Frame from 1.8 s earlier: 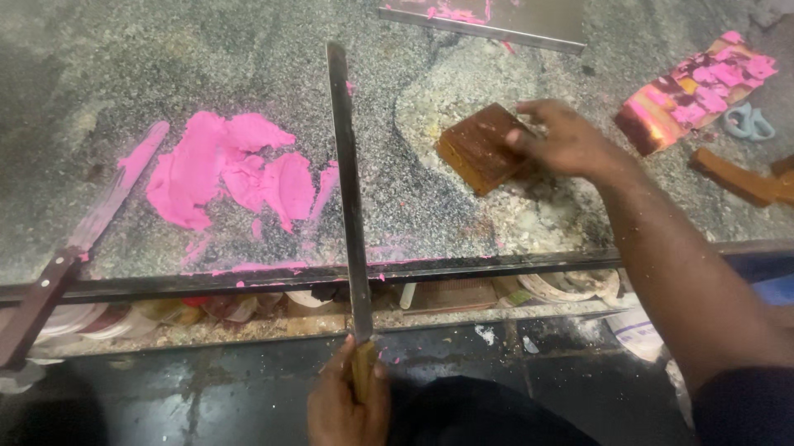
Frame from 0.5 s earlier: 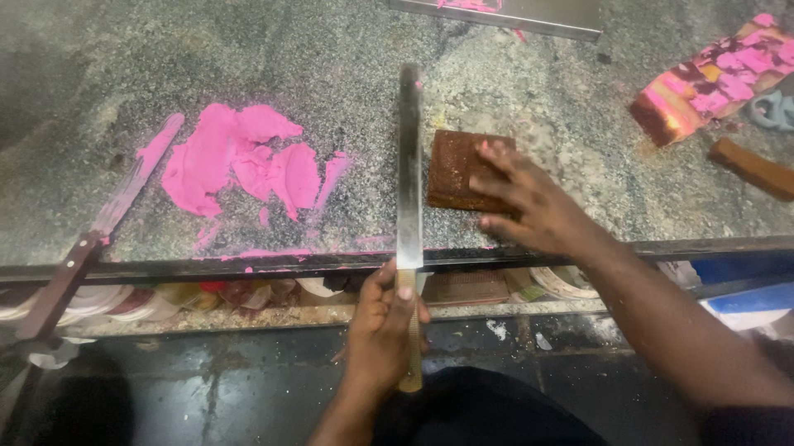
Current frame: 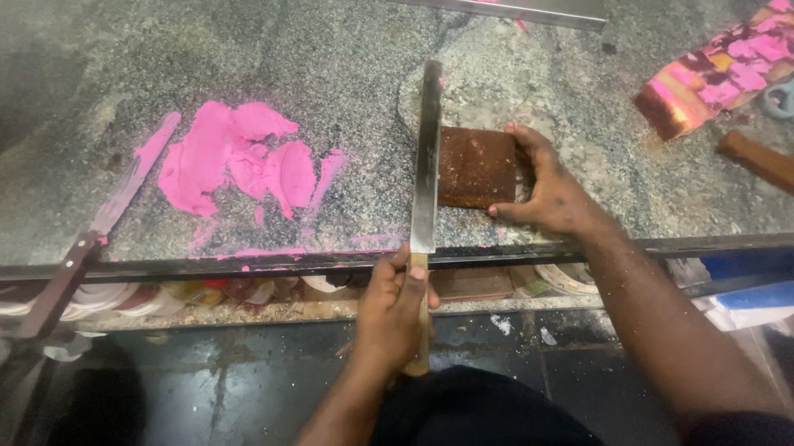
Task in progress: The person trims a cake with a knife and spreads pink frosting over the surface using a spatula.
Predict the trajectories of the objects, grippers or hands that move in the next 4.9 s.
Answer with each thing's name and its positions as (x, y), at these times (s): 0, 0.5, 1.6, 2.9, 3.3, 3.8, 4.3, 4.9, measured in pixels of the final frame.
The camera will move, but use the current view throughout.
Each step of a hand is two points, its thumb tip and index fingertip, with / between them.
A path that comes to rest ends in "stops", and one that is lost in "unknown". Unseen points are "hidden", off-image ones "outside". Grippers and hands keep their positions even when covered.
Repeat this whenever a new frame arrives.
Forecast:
long knife with light wooden handle: (424, 216) (427, 207) (432, 212) (449, 234) (459, 231) (471, 213) (480, 226) (456, 236)
left hand: (422, 269)/(415, 250) (426, 259)/(415, 244) (428, 263)/(421, 255) (448, 280)/(442, 275) (457, 283)/(452, 283) (469, 271)/(462, 272) (480, 275)/(474, 276) (460, 291)/(451, 281)
right hand: (489, 218)/(515, 125) (490, 216)/(518, 129) (493, 219)/(518, 134) (493, 222)/(517, 141) (494, 221)/(518, 145) (495, 221)/(525, 153) stops

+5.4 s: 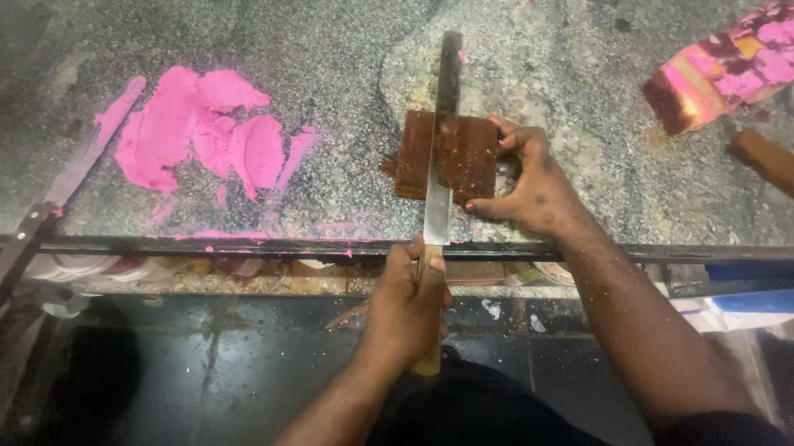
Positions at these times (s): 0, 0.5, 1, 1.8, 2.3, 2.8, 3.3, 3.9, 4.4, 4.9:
long knife with light wooden handle: (439, 202) (449, 223) (454, 209) (472, 197) (488, 189) (599, 194) outside (399, 187) (376, 187) (361, 186)
square brown cake block: (448, 157) (452, 155) (444, 156) (447, 155) (452, 154) (465, 154) (465, 154) (465, 154) (435, 153) (444, 147)
left hand: (435, 268)/(433, 269) (444, 279)/(441, 280) (452, 270)/(445, 270) (471, 258)/(465, 251) (483, 249)/(475, 242) (583, 255)/(570, 242) (731, 211)/(777, 173) (395, 267)/(389, 231) (371, 251)/(366, 225) (352, 263)/(347, 234)
right hand: (470, 205)/(508, 141) (474, 205)/(510, 141) (484, 208)/(510, 148) (486, 204)/(511, 150) (495, 205)/(525, 151) (721, 225)/(761, 220) (765, 281)/outside (615, 190)/(644, 126) (430, 127)/(438, 107) unknown

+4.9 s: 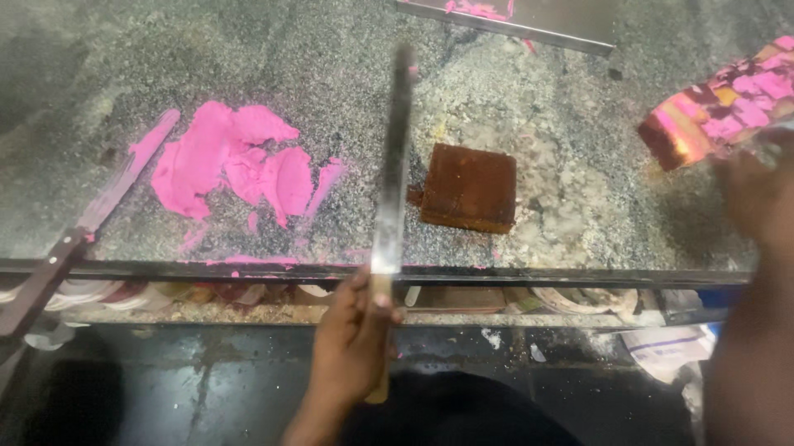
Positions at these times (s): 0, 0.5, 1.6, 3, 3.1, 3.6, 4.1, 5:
long knife with light wooden handle: (390, 223) (408, 234) (435, 236) (462, 234) (472, 225) (489, 241) (535, 213) (425, 235)
left hand: (382, 298)/(373, 269) (398, 296)/(396, 274) (426, 294)/(420, 278) (457, 282)/(443, 264) (465, 275)/(450, 258) (483, 289)/(467, 268) (513, 283)/(505, 265) (419, 286)/(416, 271)

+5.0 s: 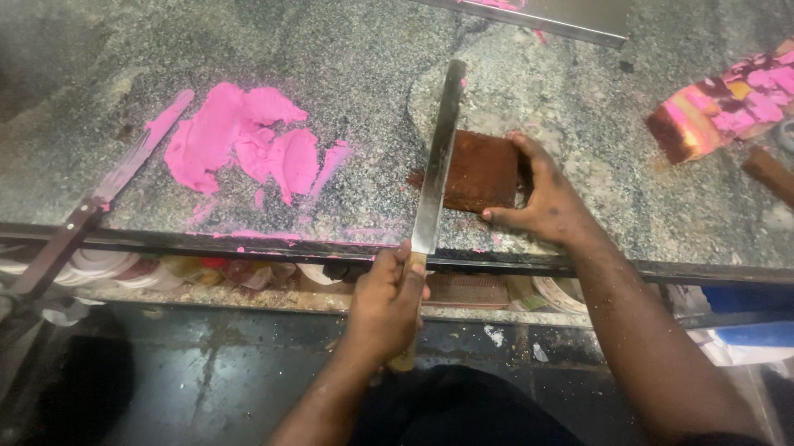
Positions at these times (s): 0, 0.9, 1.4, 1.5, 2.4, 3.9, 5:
long knife with light wooden handle: (428, 216) (478, 219) (512, 211) (494, 175) (341, 204) (369, 225) (417, 224)
square brown cake block: (474, 172) (497, 169) (455, 96) stops
left hand: (420, 264)/(418, 251) (469, 252)/(465, 241) (503, 251)/(499, 222) (475, 235)/(470, 209) (363, 310)/(336, 276) (370, 318)/(355, 291) (453, 301)/(440, 277)
right hand: (481, 222)/(514, 134) (513, 221)/(567, 140) (582, 205)/(627, 167) (533, 209)/(579, 154) (399, 211)/(394, 159) (645, 209)/(659, 196) outside

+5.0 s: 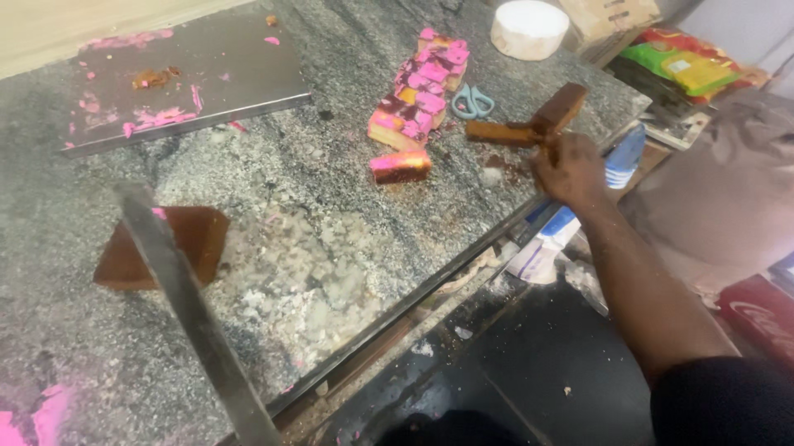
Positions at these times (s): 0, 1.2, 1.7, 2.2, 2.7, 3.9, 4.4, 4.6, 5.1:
long knife with light wooden handle: (223, 372) outside outside hidden outside hidden hidden hidden hidden
square brown cake block: (164, 248) (291, 196) outside outside hidden outside outside outside outside
left hand: (314, 409)/(290, 393) outside outside outside outside outside outside outside outside
right hand: (535, 154)/(557, 132) (283, 224)/(304, 160) outside outside unknown

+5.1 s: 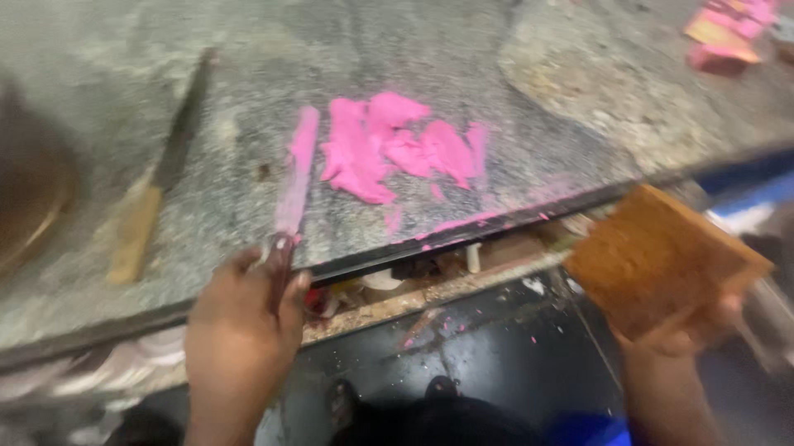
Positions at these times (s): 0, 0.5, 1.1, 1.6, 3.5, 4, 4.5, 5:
square brown cake block: (664, 263) (649, 272) outside outside (641, 37) (650, 32) outside outside
frosting spatula with dark red handle: (287, 225) (355, 210) (355, 210) (355, 210) (442, 291) (483, 308) (548, 234) (640, 241)
black and gold cake turntable: (22, 186) (12, 124) (296, 23) (682, 63) (654, 65) stops
left hand: (277, 278)/(252, 253) outside (251, 106)/(240, 75) (637, 102)/(590, 80) (426, 349)/(412, 310) (456, 370)/(448, 356) (532, 308)/(520, 288) (581, 294)/(590, 270)
right hand: (747, 300)/(710, 235) (677, 175)/(637, 116) outside outside (650, 102)/(618, 36) (658, 82)/(624, 11) outside outside

